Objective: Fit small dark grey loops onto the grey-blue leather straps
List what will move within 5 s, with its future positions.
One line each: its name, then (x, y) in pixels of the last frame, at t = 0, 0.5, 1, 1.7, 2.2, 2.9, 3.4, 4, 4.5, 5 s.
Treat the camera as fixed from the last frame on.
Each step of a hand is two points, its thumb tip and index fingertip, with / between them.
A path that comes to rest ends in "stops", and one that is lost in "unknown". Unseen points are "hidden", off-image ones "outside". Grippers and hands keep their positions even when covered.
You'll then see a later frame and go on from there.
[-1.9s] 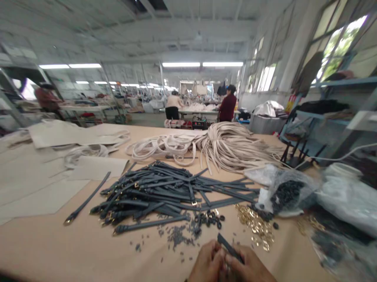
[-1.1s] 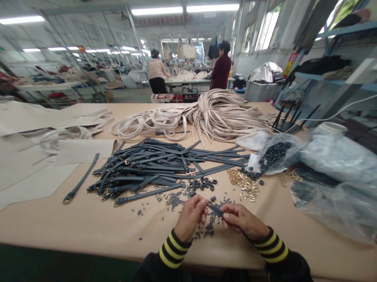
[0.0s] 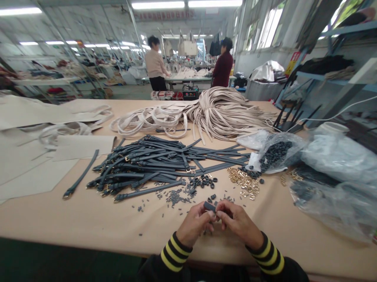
grey-blue leather strap: (211, 208) (210, 210) (209, 211) (214, 211) (218, 230) (225, 216) (223, 215) (215, 215) (214, 216) (225, 211)
small dark grey loop: (216, 213) (215, 213) (214, 212) (214, 211) (222, 214) (233, 219) (229, 218) (212, 214) hidden hidden
left hand: (216, 211)/(216, 214) (209, 205)/(211, 210) (217, 213)/(213, 216) (212, 215)/(216, 214) (218, 222)/(216, 218) (201, 205)/(196, 210) (202, 204)/(196, 209) (209, 207)/(203, 212) (211, 211)/(207, 214) (207, 208)/(202, 211)
right hand: (217, 213)/(216, 216) (216, 213)/(217, 215) (213, 215)/(219, 213) (215, 212)/(220, 215) (215, 224)/(218, 223) (233, 212)/(228, 214) (231, 219)/(229, 217) (216, 218)/(214, 217) (214, 219)/(213, 214) (219, 198)/(215, 196)

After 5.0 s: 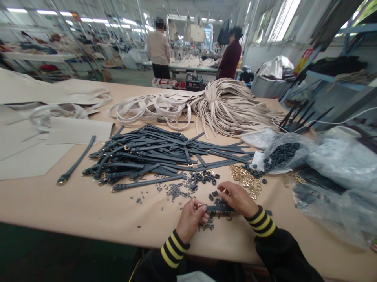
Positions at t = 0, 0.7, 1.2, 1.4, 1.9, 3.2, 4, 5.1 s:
grey-blue leather strap: (227, 209) (238, 205) (236, 200) (235, 199) (235, 197) (235, 200) (236, 197) (238, 206)
small dark grey loop: (215, 193) (218, 205) (215, 205) (214, 205) (215, 208) (215, 209) (214, 206) (217, 211)
left hand: (208, 205)/(202, 207) (208, 203)/(204, 206) (211, 204)/(207, 206) (211, 204)/(207, 206) (213, 207)/(209, 209) (210, 204)/(208, 209) (212, 206)/(212, 208) (216, 212)/(211, 208)
right hand: (221, 195)/(217, 193) (218, 207)/(223, 208) (215, 208)/(220, 209) (216, 208)/(219, 211) (218, 208)/(216, 207) (214, 213)/(210, 206) (216, 205)/(216, 205) (216, 216)/(212, 211)

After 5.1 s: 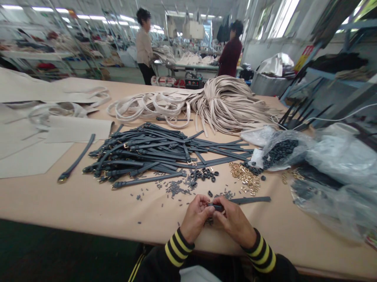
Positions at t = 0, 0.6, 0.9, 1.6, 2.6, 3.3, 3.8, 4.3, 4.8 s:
grey-blue leather strap: (237, 201) (231, 208) (222, 211) (220, 211) (207, 202) hidden hidden (206, 200) (211, 202)
left hand: (215, 207)/(210, 204) (211, 205)/(206, 203) (212, 207)/(210, 205) (212, 210)/(216, 211) (202, 193)/(202, 195) (171, 172)/(175, 171) (183, 176)/(184, 170) (203, 191)/(204, 201) (209, 192)/(204, 193)
right hand: (215, 212)/(211, 207) (220, 212)/(220, 207) (222, 213)/(225, 220) (219, 212)/(223, 218) (210, 202)/(213, 212) (216, 168)/(211, 166) (216, 167)/(209, 167) (210, 200)/(211, 204) (211, 201)/(211, 203)

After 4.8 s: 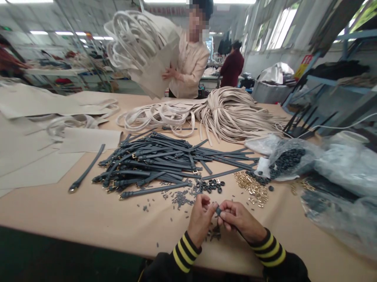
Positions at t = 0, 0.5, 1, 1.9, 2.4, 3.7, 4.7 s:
grey-blue leather strap: (219, 215) (219, 219) (220, 221) (220, 220) (254, 237) (220, 214) (258, 229)
left hand: (217, 204)/(211, 205) (216, 210)/(221, 209) (217, 210)/(219, 215) (218, 213)/(222, 214) (217, 211)/(213, 214) (215, 206)/(212, 207) (220, 213)/(219, 220)

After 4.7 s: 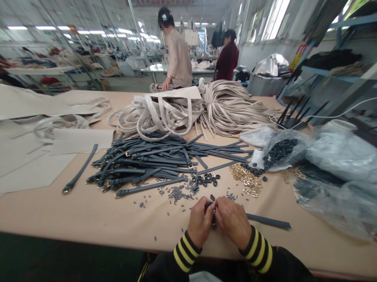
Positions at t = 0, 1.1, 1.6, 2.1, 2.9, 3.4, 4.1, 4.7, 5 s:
grey-blue leather strap: (250, 217) (234, 181) (223, 177) (224, 179) (237, 224) (229, 218) (231, 216) (250, 229) (255, 226)
small dark grey loop: hidden (221, 195) (219, 195) (217, 194) (218, 206) hidden hidden hidden hidden
left hand: (214, 205)/(214, 211) (218, 197)/(219, 201) (216, 197)/(215, 208) (213, 194)/(216, 206) (211, 194)/(212, 203) (201, 194)/(201, 202) (202, 194)/(201, 202) (214, 205)/(213, 212) (210, 199)/(215, 199)
right hand: (219, 207)/(217, 210) (225, 194)/(223, 195) (218, 195)/(217, 196) (223, 196)/(220, 198) (222, 204)/(219, 204) (226, 215)/(223, 216) (230, 216)/(226, 215) (225, 212)/(229, 224) (233, 206)/(237, 218)

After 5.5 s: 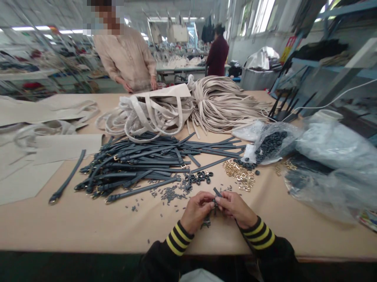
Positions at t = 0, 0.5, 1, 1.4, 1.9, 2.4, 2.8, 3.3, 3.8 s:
grey-blue leather strap: (237, 221) (237, 225) (234, 221) (224, 213) (220, 213) (215, 209) (214, 210) (227, 207) (262, 198)
left hand: (214, 203)/(215, 200) (214, 205)/(214, 203) (214, 208)/(210, 207) (209, 205)/(205, 204) (212, 205)/(212, 206) (212, 208)/(211, 212) (202, 198)/(202, 209) (223, 198)/(221, 206) (244, 185)/(244, 188)
right hand: (216, 198)/(220, 204) (214, 205)/(218, 208) (211, 207)/(216, 214) (216, 206)/(221, 218) (215, 206)/(220, 219) (212, 210)/(211, 208) (215, 211)/(216, 213) (225, 204)/(227, 212) (263, 192)/(265, 206)

